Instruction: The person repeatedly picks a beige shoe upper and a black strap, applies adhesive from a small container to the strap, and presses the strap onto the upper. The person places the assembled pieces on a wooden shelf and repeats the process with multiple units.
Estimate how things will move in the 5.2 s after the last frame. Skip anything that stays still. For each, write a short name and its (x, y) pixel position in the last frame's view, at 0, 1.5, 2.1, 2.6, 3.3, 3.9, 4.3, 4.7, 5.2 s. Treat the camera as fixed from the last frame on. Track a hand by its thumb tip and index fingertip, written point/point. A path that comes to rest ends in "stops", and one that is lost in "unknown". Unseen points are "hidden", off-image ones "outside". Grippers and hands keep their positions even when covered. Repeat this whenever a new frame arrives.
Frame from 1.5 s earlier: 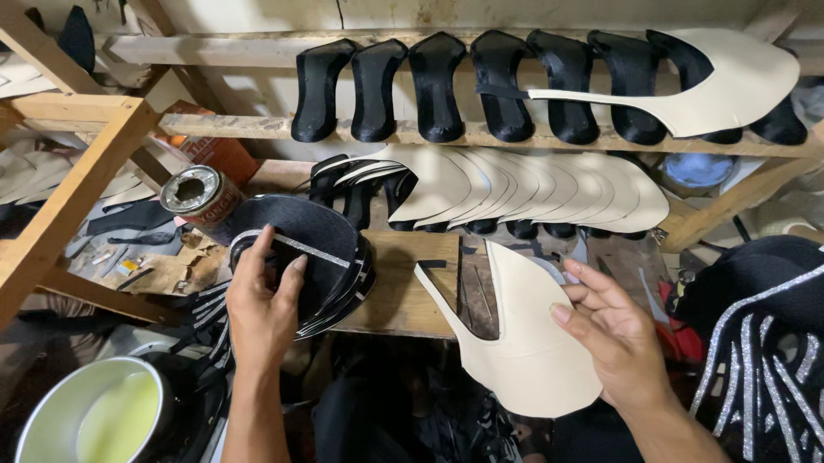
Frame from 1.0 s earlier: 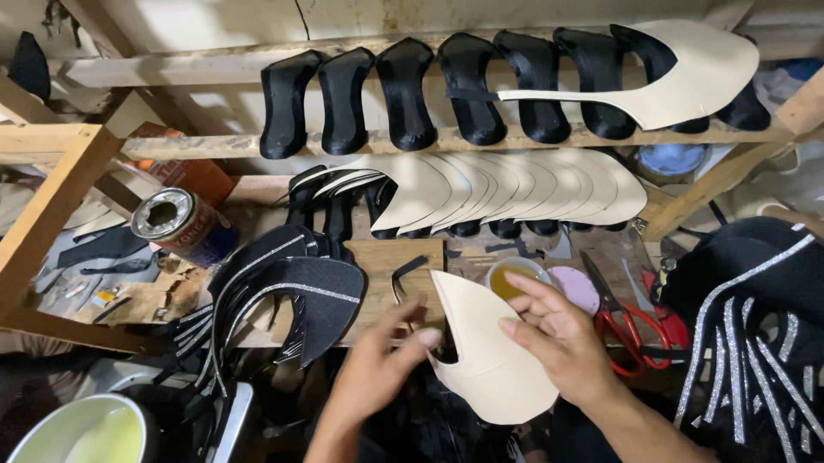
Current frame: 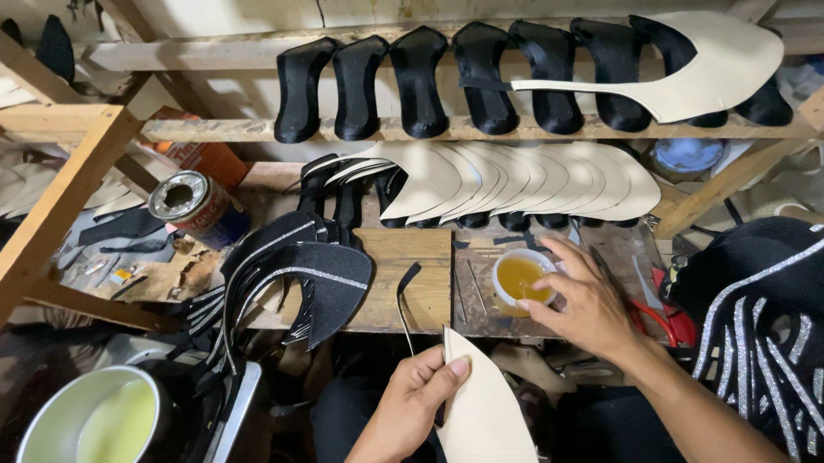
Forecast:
beige and black shoe upper with strap: (484, 412) (484, 405) (490, 408) (500, 405) (480, 384) (476, 367) (485, 368) (479, 374) (476, 359)
left hand: (461, 363)/(479, 371) (465, 348)/(481, 349) (481, 393)/(491, 384) (490, 391)/(501, 379) (467, 368)/(474, 352) (463, 367)/(470, 343) (473, 369)/(488, 349) (468, 379)/(482, 355) (459, 355)/(471, 327)
right hand: (527, 306)/(538, 288) (529, 384)/(507, 359) (516, 323)/(519, 277) (550, 373)/(522, 360) (538, 382)/(517, 335) (519, 321)/(524, 282) (563, 337)/(544, 330) (542, 346)/(540, 362) (539, 338)/(515, 325)

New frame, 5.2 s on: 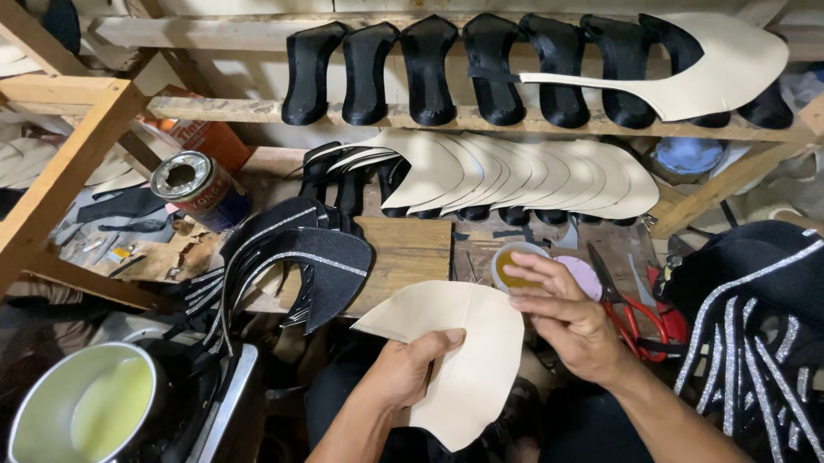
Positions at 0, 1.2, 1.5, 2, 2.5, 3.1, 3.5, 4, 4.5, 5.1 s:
beige and black shoe upper with strap: (470, 341) (458, 327) (448, 325) (437, 313) (431, 306) (419, 296) (425, 302) (462, 309) (563, 40) (675, 62)
left hand: (454, 336)/(467, 310) (472, 348)/(482, 319) (463, 346)/(473, 319) (455, 330)/(464, 312) (464, 350)/(478, 342) (456, 326)/(471, 320) (456, 333)/(471, 322) (482, 383)/(492, 381) (373, 274)/(371, 245) (380, 314)/(381, 290)
right hand: (533, 323)/(510, 308) (525, 329)/(494, 311) (521, 347)/(493, 341) (507, 361)/(498, 324) (512, 351)/(484, 338) (509, 359)/(482, 355) (516, 343)/(489, 342) (500, 314)/(477, 244) (607, 58)/outside (725, 59)/outside

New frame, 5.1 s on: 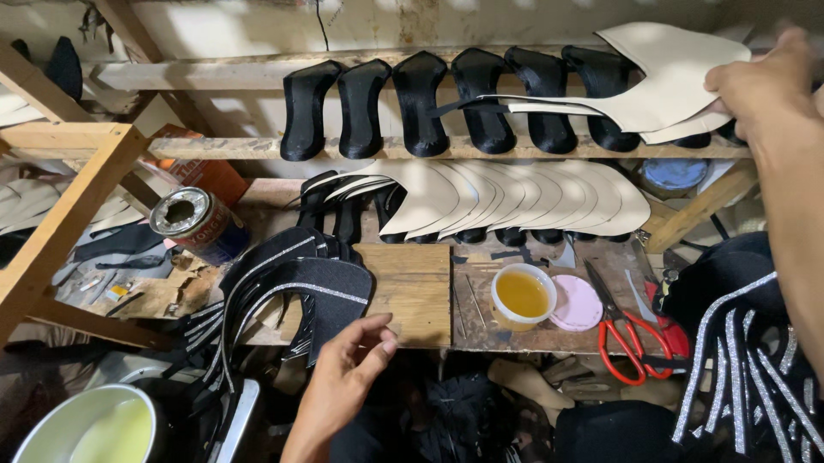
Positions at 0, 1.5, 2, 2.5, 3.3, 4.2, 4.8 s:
beige and black shoe upper with strap: (332, 291) (469, 359) (494, 393) (486, 443) outside (510, 446) (504, 419)
left hand: (391, 345)/(390, 319) (426, 354)/(431, 310) (453, 347)/(449, 333) (458, 356)/(468, 358) (493, 390)/(507, 391) (494, 399)/(499, 391) (483, 380)/(491, 371)
right hand: (719, 76)/(796, 9) (490, 353)/(488, 296) (506, 339)/(504, 301) (538, 329)/(556, 332) (538, 397)/(511, 391) (515, 355)/(505, 317) (549, 371)/(533, 364)

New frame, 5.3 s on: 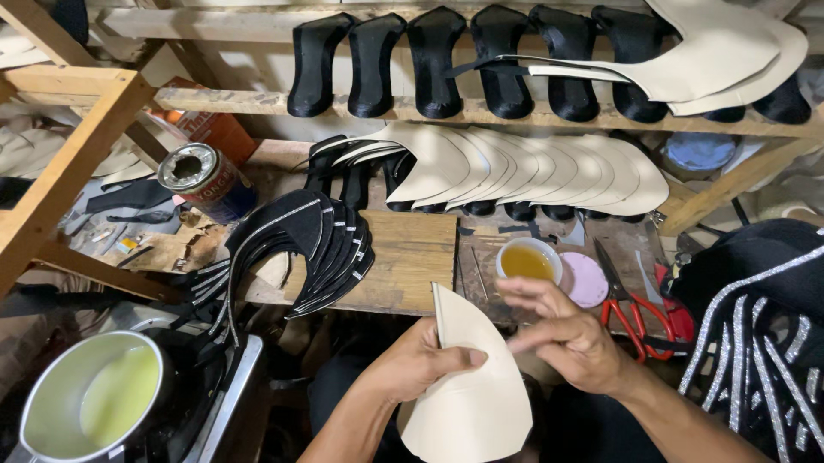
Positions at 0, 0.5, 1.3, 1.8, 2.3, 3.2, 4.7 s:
beige and black shoe upper with strap: (479, 388) (481, 365) (460, 351) (481, 367) (464, 345) (456, 314) (450, 302)
left hand: (479, 358)/(490, 348) (469, 361)/(476, 338) (450, 351)/(465, 337) (471, 379)/(487, 356) (452, 347)/(468, 328) (472, 333)/(468, 347) (475, 337)/(487, 330)
right hand: (527, 348)/(510, 352) (522, 366)/(504, 312) (537, 307)/(537, 299) (516, 341)/(491, 339) (523, 343)/(500, 335) (510, 327)/(508, 280) (517, 334)/(500, 310)

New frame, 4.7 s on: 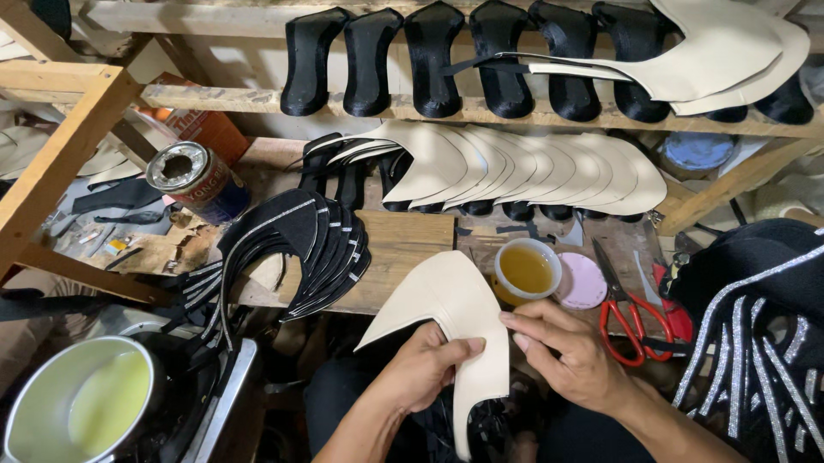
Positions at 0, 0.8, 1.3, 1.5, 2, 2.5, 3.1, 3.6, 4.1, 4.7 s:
beige and black shoe upper with strap: (453, 309) (436, 286) (491, 333) (486, 307) (607, 16) (660, 48) (675, 57) stops
beige and black shoe upper with strap: (291, 215) (291, 215) (291, 215) (291, 215) (291, 215) (291, 215) (291, 215) (287, 217) (301, 220) (462, 362)
left hand: (479, 345)/(491, 337) (460, 313)/(475, 309) (502, 396)/(504, 390) (486, 390)/(495, 384) (310, 226)/(290, 189) (365, 308)/(362, 290) (317, 260)/(292, 244) (311, 250)/(302, 241) (260, 259)/(269, 247) (429, 346)/(438, 341)
right hand: (522, 341)/(505, 317) (517, 365)/(497, 357) (522, 324)/(508, 245) (522, 297)/(505, 220) (645, 19)/outside (700, 47)/outside (581, 231)/(571, 193) (554, 317)/(539, 289) (528, 321)/(523, 265) (485, 376)/(481, 309)

